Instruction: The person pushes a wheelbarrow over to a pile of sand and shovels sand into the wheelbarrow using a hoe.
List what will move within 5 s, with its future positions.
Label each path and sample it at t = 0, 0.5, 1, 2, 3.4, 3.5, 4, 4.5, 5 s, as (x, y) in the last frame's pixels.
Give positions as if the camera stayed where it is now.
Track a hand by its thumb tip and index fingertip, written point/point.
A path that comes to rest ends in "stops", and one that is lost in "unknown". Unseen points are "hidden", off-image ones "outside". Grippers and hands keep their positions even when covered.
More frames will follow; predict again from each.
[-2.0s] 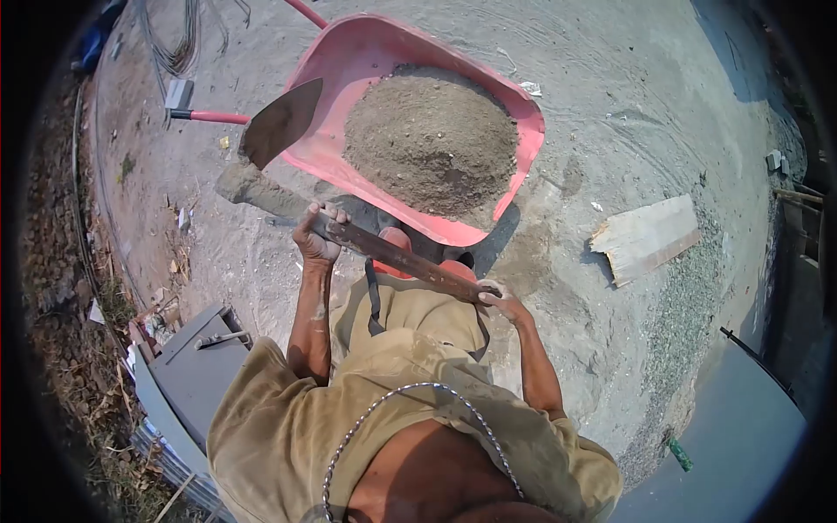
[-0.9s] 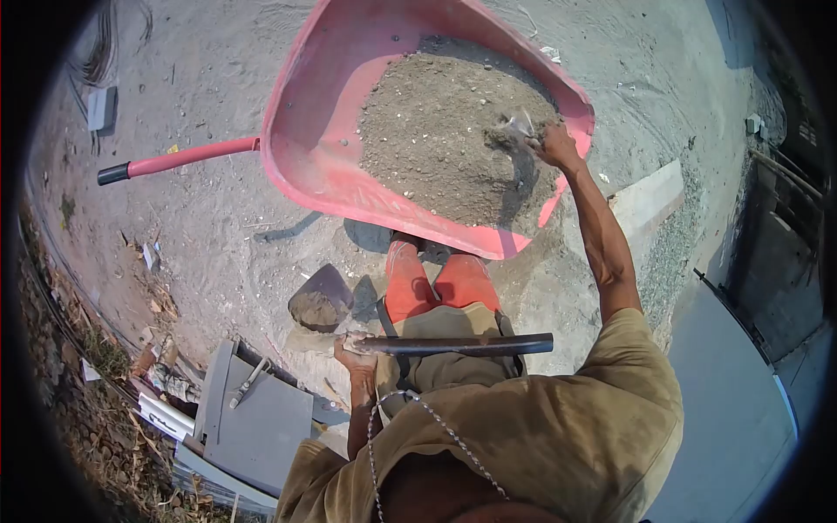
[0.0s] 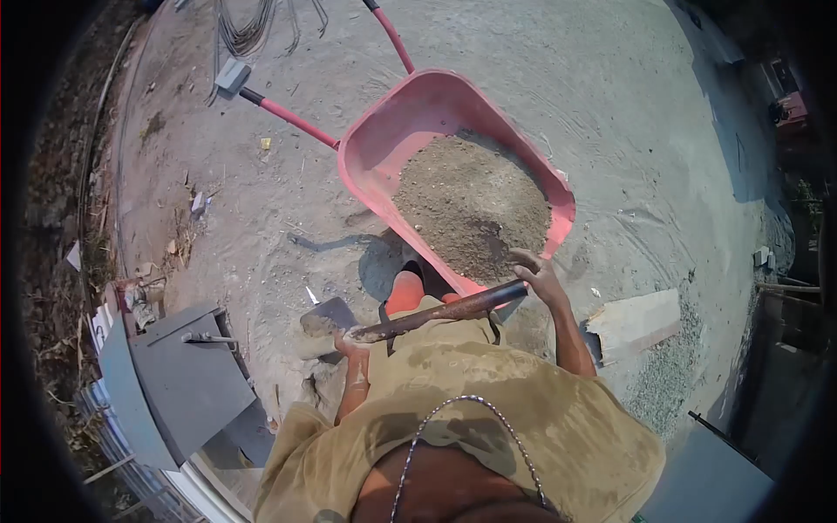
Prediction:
wooden-handled hoe: (386, 331) (353, 367) (286, 315) (342, 193) (324, 314) (325, 308) (431, 263) (409, 287) (331, 363)
left hand: (340, 317)/(349, 314) (325, 374)/(332, 372) (266, 303)/(271, 303) (344, 174)/(342, 177) (331, 301)/(332, 303) (331, 286)/(332, 288) (425, 228)/(425, 230) (403, 267)/(407, 271) (310, 352)/(318, 355)
right hand: (516, 268)/(513, 251) (436, 280)/(441, 275) (400, 337)/(407, 322) (339, 226)/(347, 221) (334, 374)/(339, 374) (342, 379)/(348, 380) (472, 388)/(474, 372) (489, 352)/(491, 340) (442, 368)/(437, 354)

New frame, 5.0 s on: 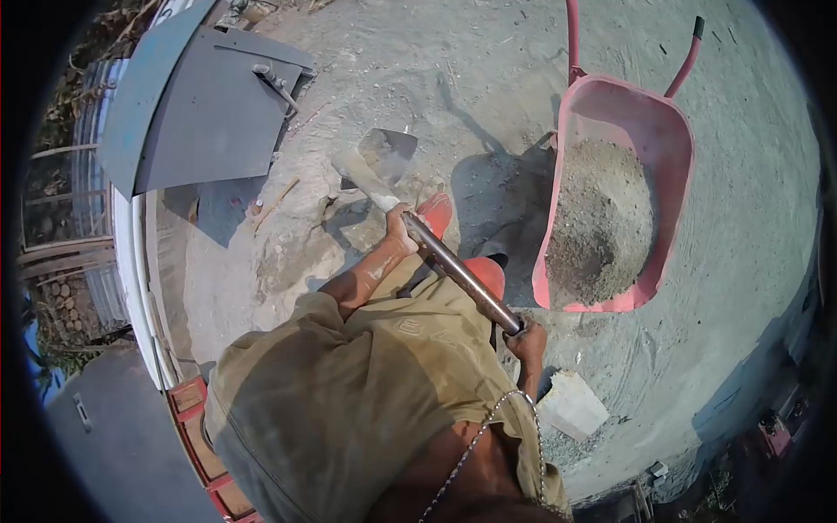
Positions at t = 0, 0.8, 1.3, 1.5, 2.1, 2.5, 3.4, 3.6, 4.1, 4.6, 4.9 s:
wooden-handled hoe: (418, 231) (370, 221) (431, 256) (424, 250) (438, 331) (431, 406) (571, 405) (605, 414) (608, 389) (570, 380) (597, 396)
left hand: (408, 202)/(410, 211) (362, 183)/(361, 192) (445, 224)/(440, 232) (449, 213)/(437, 220) (465, 300)/(459, 304) (451, 398)/(445, 398) (583, 406)/(578, 405) (619, 421)/(614, 419) (583, 384)/(579, 374) (463, 323)/(454, 314) (540, 342)/(537, 337)
right hand: (508, 331)/(515, 316) (434, 337)/(451, 320) (394, 373)/(415, 368) (369, 363)/(392, 361) (365, 397)/(384, 397) (346, 428)/(356, 428) (491, 424)/(490, 425) (529, 423)/(529, 424) (570, 397)/(564, 398) (547, 394)/(543, 396) (581, 412)/(578, 417)

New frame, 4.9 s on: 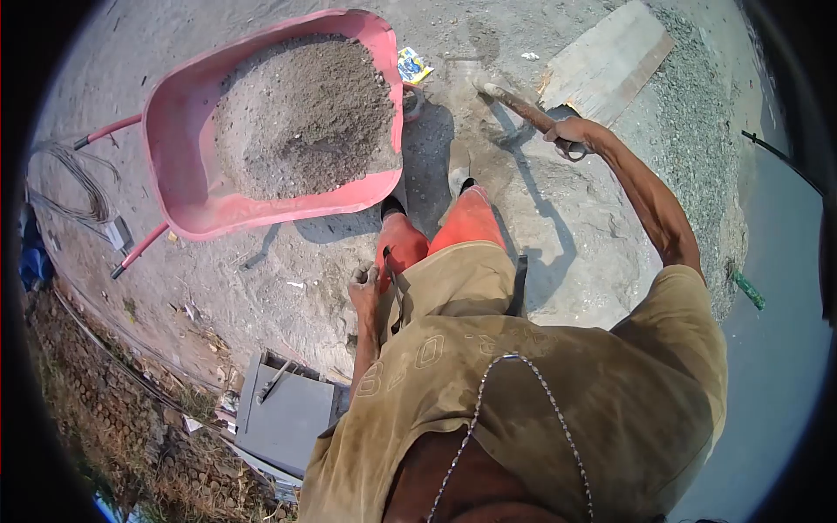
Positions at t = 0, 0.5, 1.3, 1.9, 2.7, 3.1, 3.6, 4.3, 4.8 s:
wooden-handled hoe: (518, 106) (367, 162) (368, 248) (570, 291) (507, 356) (455, 333) (221, 254) (559, 357) (435, 371)
left hand: (377, 266)/(377, 264) (348, 122)/(400, 118) (329, 206)/(342, 204) (583, 283)/(579, 266) (328, 318)/(329, 313) (369, 267)/(377, 265) (196, 216)/(207, 216) (492, 509)/(522, 487) (254, 302)/(245, 288)
right hand: (546, 140)/(557, 147) (468, 413)/(494, 398) (446, 310)/(467, 293) (504, 356)/(513, 350) (500, 354)/(497, 352) (448, 379)/(447, 377) (337, 389)/(340, 362) (442, 373)/(467, 355) (410, 393)/(411, 396)

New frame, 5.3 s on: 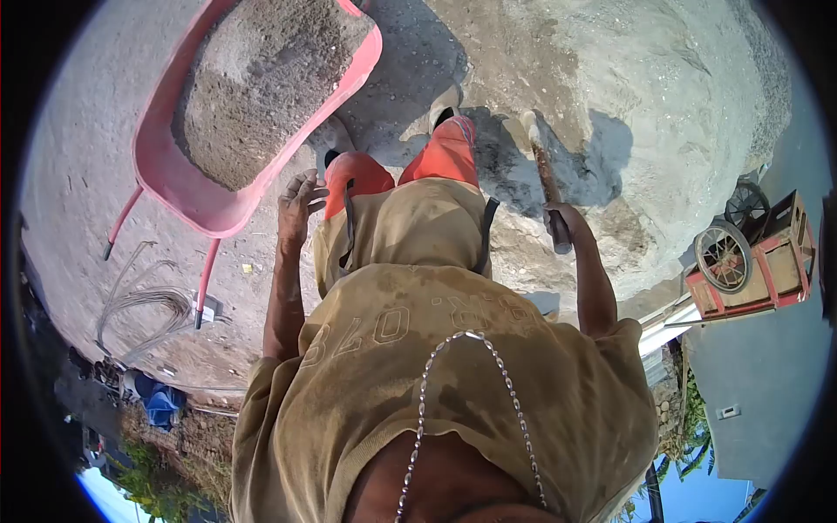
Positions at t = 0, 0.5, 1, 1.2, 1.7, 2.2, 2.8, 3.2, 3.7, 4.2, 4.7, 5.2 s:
wooden-handled hoe: (541, 163) (268, 177) (191, 196) (161, 173) (528, 115) (510, 228) (332, 246) (197, 223) (74, 249) (552, 153) (536, 193) (414, 194)
left hand: (311, 178)/(317, 174) (264, 139)/(295, 138) (158, 203)/(168, 204) (116, 244)/(119, 229) (387, 163)/(389, 153) (270, 240)/(269, 234) (300, 208)/(316, 207) (175, 204)/(185, 205) (54, 375)/(44, 305) (394, 198)/(384, 186) (263, 282)/(264, 276) (355, 192)/(357, 187)
right hand: (547, 206)/(549, 213) (314, 325)/(328, 303) (306, 223)/(307, 200) (282, 202)/(284, 181) (508, 178)/(523, 165) (505, 257)/(509, 262) (364, 342)/(375, 338) (313, 299)/(312, 269) (272, 213)/(279, 191) (508, 201)/(516, 203) (521, 221)/(523, 223) (446, 298)/(456, 293)

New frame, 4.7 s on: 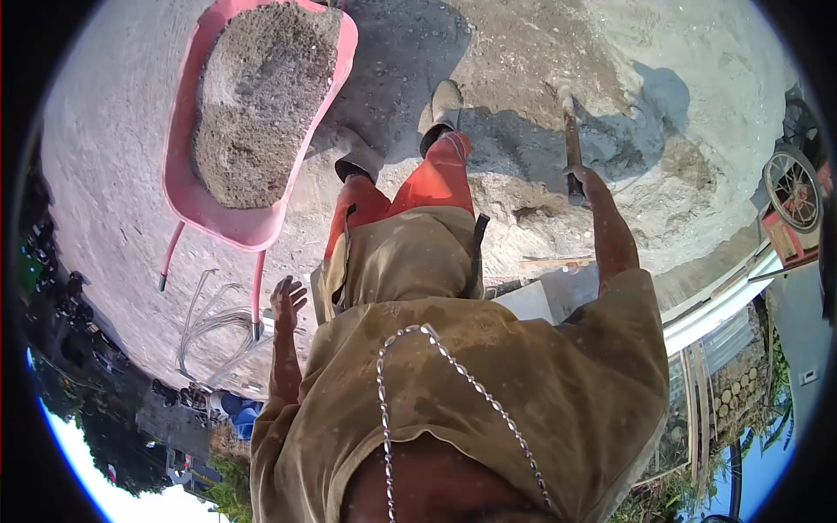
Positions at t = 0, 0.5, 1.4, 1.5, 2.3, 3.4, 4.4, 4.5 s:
wooden-handled hoe: (572, 135) (384, 151) (154, 151) (185, 113) (553, 117) (214, 217) (508, 116) (511, 163)
left hand: (284, 281)/(289, 277) (342, 171)/(352, 166) (78, 278)/(78, 241) (60, 309)/(50, 223) (262, 265)/(264, 263) (181, 211)/(197, 208) (392, 219)/(395, 209) (333, 236)/(335, 229)
right hand: (562, 171)/(567, 174) (446, 266)/(459, 259) (284, 176)/(294, 150) (293, 139)/(318, 105) (546, 157)/(550, 161) (322, 278)/(317, 247) (497, 174)/(506, 172) (503, 216)/(509, 216)

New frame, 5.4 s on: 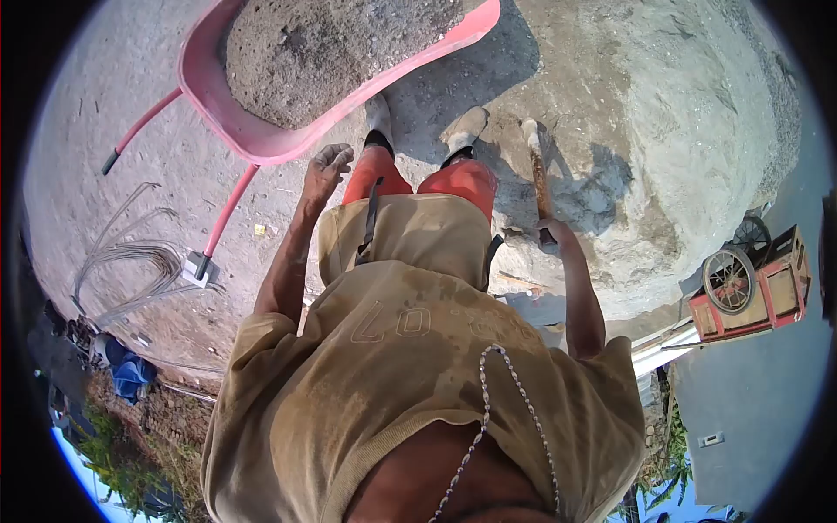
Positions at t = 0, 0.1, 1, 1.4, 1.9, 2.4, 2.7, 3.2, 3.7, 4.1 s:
wooden-handled hoe: (538, 170) (519, 166) (226, 97) (637, 83) (548, 228) (562, 211) (515, 200) (287, 136) (262, 65) (608, 181)
left hand: (351, 154)/(352, 154) (408, 142)/(407, 145) (219, 72)/(228, 62) (721, 184)/(717, 134) (317, 196)/(301, 195) (365, 192)/(362, 188) (410, 175)/(411, 173) (293, 101)/(297, 108) (320, 118)/(321, 87) (590, 187)/(587, 171)
right hand: (537, 225)/(537, 227) (525, 253)/(528, 256) (419, 181)/(426, 160) (584, 150)/(597, 147) (515, 258)/(515, 262) (550, 235)/(552, 237) (516, 284)/(517, 284) (384, 293)/(391, 275) (422, 184)/(434, 167) (586, 182)/(600, 177)

